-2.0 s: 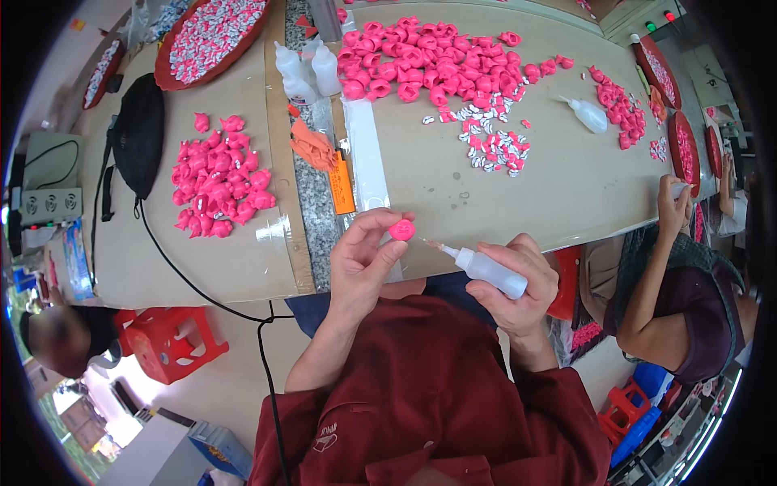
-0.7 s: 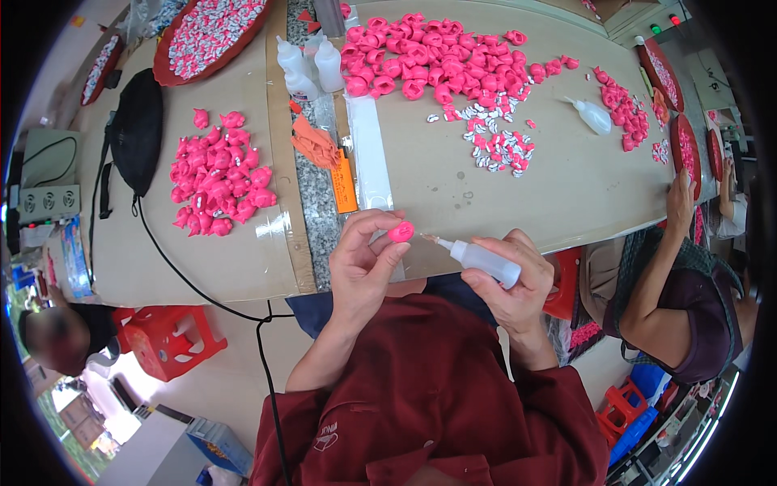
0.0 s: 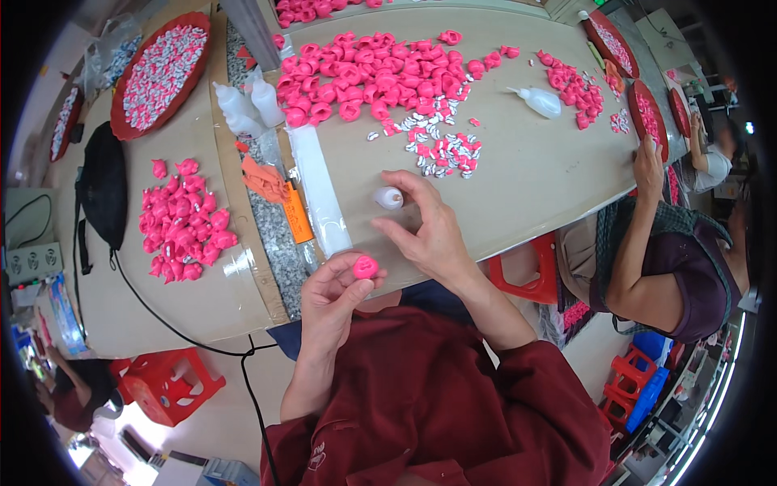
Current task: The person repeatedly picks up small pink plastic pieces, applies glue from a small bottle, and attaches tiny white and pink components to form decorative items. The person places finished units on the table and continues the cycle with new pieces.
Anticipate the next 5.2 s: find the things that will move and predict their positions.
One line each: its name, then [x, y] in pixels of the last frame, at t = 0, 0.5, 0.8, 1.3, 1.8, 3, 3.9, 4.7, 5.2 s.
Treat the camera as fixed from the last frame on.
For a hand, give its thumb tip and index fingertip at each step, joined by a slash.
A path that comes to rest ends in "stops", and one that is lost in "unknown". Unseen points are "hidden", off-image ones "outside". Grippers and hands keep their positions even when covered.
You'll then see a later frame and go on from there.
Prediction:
hollow pink plastic toy body: [364, 267] [382, 269] [395, 272] [392, 275] [400, 283] [396, 282] [394, 283] stops
tiny white and pink insert: hidden [451, 182] [404, 266] [407, 271] [410, 277] [404, 276] [403, 277] [405, 283] [404, 284]
left hand: [370, 283]/[365, 257] [381, 282]/[378, 258] [391, 285]/[388, 262] [391, 285]/[391, 262] [395, 290]/[399, 267] [394, 289]/[394, 265] [393, 289]/[394, 267] [394, 295]/[396, 273] [394, 295]/[396, 273]
right hand: [386, 216]/[391, 185] [459, 186]/[458, 174] [416, 271]/[409, 258] [410, 279]/[402, 264] [415, 282]/[411, 272] unknown

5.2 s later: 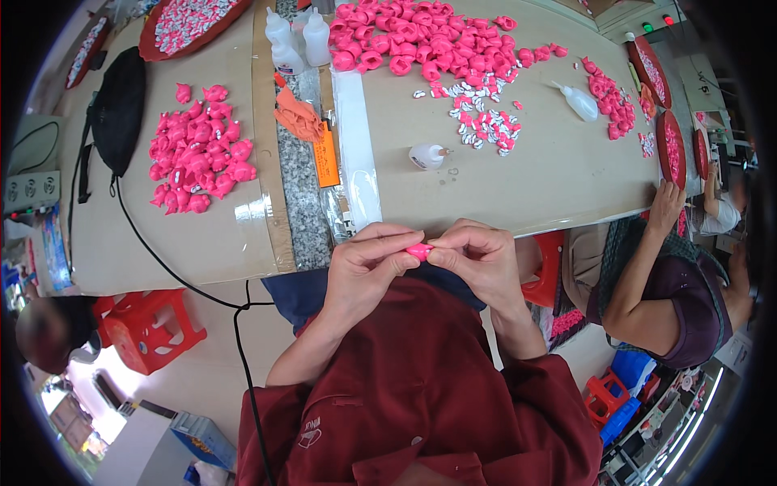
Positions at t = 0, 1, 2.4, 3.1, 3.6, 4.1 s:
hollow pink plastic toy body: [418, 252] [403, 237] [408, 246] [412, 290] [409, 280] [395, 250]
tiny white and pink insert: [427, 248] [413, 235] [418, 243] [421, 293] [418, 283] [404, 249]
left hand: [414, 258]/[421, 235] [397, 244]/[401, 219] [404, 253]/[411, 228] [409, 301]/[417, 271] [406, 290]/[413, 261] [391, 258]/[396, 231]
right hand: [433, 254]/[432, 249] [427, 237]/[417, 232] [427, 250]/[422, 243] [428, 298]/[428, 284] [426, 288]/[424, 273] [416, 251]/[410, 246]

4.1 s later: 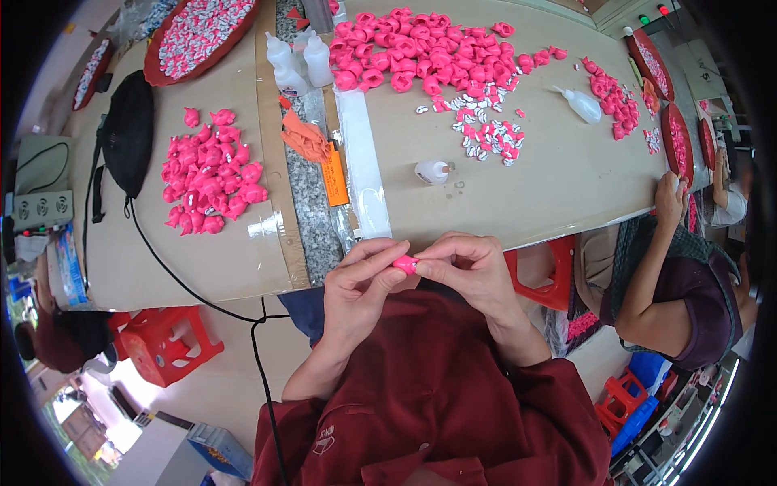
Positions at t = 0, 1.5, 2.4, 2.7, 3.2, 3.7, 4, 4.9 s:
clear glue bottle with needle tip: [432, 173] [432, 173] [463, 183] [474, 191] [468, 191] [496, 247] [493, 257] [484, 253]
hollow pink plastic toy body: [404, 265] [386, 241] hidden hidden hidden hidden hidden hidden
hollow pink plastic toy body: hidden hidden hidden hidden [437, 218] [408, 230] stops
tiny white and pink insert: [413, 264] [392, 236] hidden hidden hidden hidden hidden hidden
left hand: [401, 272]/[405, 246] [382, 251]/[381, 231] [389, 105]/[379, 90] [434, 91]/[417, 71] [437, 234]/[436, 196] [415, 245]/[406, 223] stops
right hand: [425, 265]/[419, 260] [444, 201]/[459, 170] [455, 195]/[464, 170] [458, 202]/[468, 175] [447, 200]/[458, 172] [472, 254]/[491, 220] [470, 266]/[487, 236] [465, 260]/[482, 233]

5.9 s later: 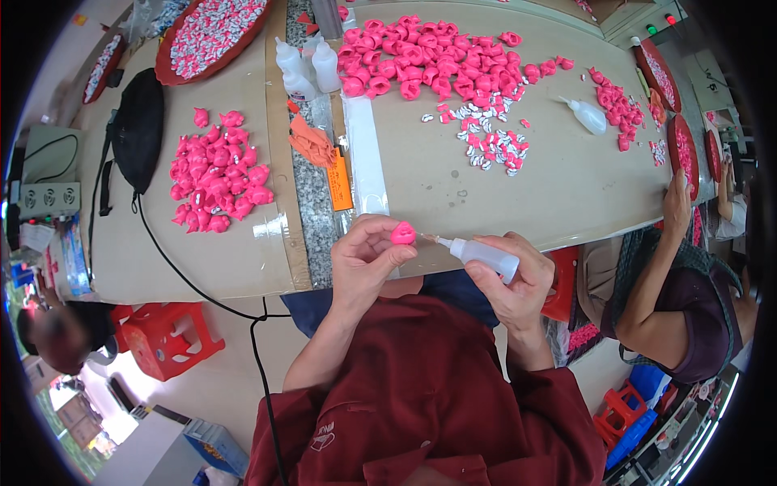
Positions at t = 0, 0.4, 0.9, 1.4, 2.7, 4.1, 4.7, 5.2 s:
clear glue bottle with needle tip: [484, 259] [469, 203] [435, 186] stops
hollow pink plastic toy body: [403, 233] [401, 237] [393, 237] [401, 245] [421, 254] [421, 266] [418, 265] [417, 258]
tiny white and pink insert: hidden hidden hidden hidden [428, 249] [429, 266] [426, 265] [425, 255]
left hand: [410, 249]/[400, 228] [410, 255]/[401, 232] [401, 254]/[392, 230] [408, 264]/[401, 236] [419, 264]/[421, 238] [414, 273]/[425, 252] [413, 271]/[421, 252] [414, 266]/[419, 243]
right hand: [467, 266]/[484, 239] [456, 218]/[465, 186] [429, 202]/[436, 172] [484, 169]/[488, 154] [437, 259]/[438, 244] [435, 272]/[438, 266] [433, 271]/[436, 265] [432, 262]/[433, 258]

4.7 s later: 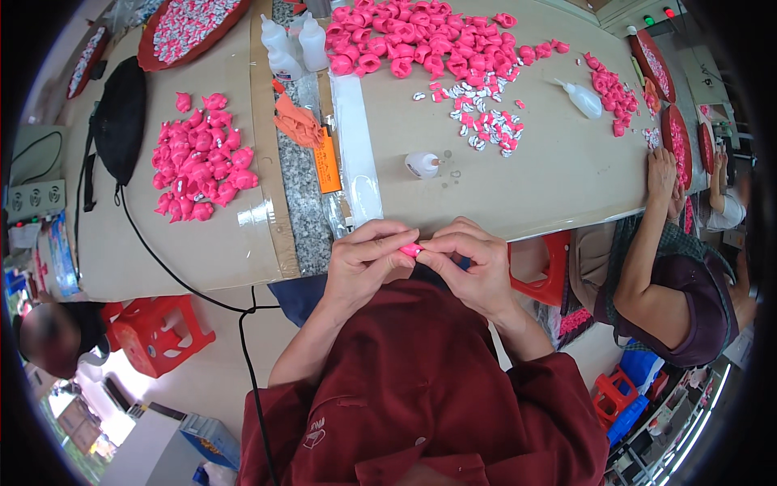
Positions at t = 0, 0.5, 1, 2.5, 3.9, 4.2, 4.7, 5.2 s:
hollow pink plastic toy body: [410, 249] [409, 241] hidden [409, 237] [401, 236] [403, 238] [408, 242] [411, 246]
tiny white and pink insert: [419, 249] [417, 239] hidden [417, 237] [401, 227] [410, 235] [416, 245] [411, 236]

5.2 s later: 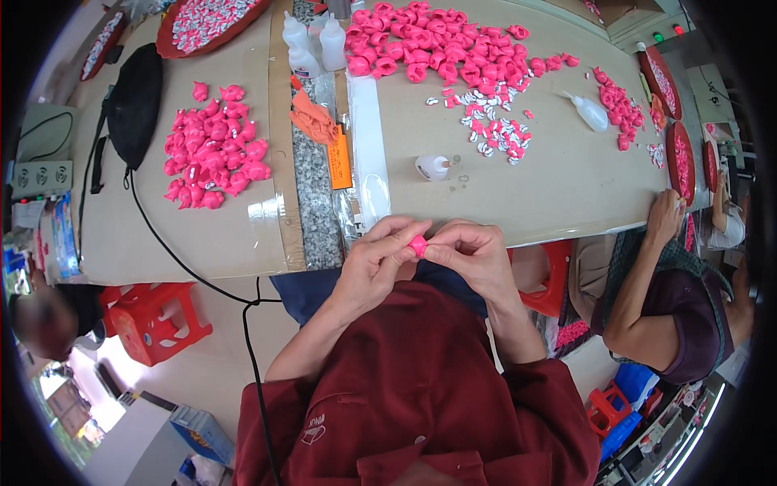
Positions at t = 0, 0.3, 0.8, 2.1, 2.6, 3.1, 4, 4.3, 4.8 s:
clear glue bottle with needle tip: [432, 168] [432, 168] [432, 168] [435, 161] [441, 171] [440, 174] [450, 173] [466, 179] [480, 217]
hollow pink plastic toy body: [418, 245] [415, 240] [403, 224] hidden hidden hidden hidden hidden hidden
hollow pink plastic toy body: hidden hidden hidden hidden hidden hidden hidden [404, 126] [403, 222]
tiny white and pink insert: [417, 236] [415, 230] [410, 220] hidden hidden hidden hidden hidden hidden
pile of assembled pink toys: [214, 149] [214, 149] [214, 149] [214, 149] [210, 139] [188, 134] [196, 133] stops
left hand: [416, 250]/[426, 226] [414, 245]/[423, 219] [401, 236]/[404, 209] [192, 154]/[183, 139] [250, 141]/[219, 117] [237, 100]/[221, 79] [416, 110]/[436, 79] [408, 132]/[402, 95] [398, 233]/[405, 193]
right hand: [431, 249]/[429, 249] [430, 244]/[427, 242] [424, 224]/[414, 215] [430, 178]/[444, 149] [437, 184]/[447, 161] [435, 186]/[447, 165] [440, 184]/[456, 162] [448, 186]/[467, 159] [467, 230]/[481, 197]

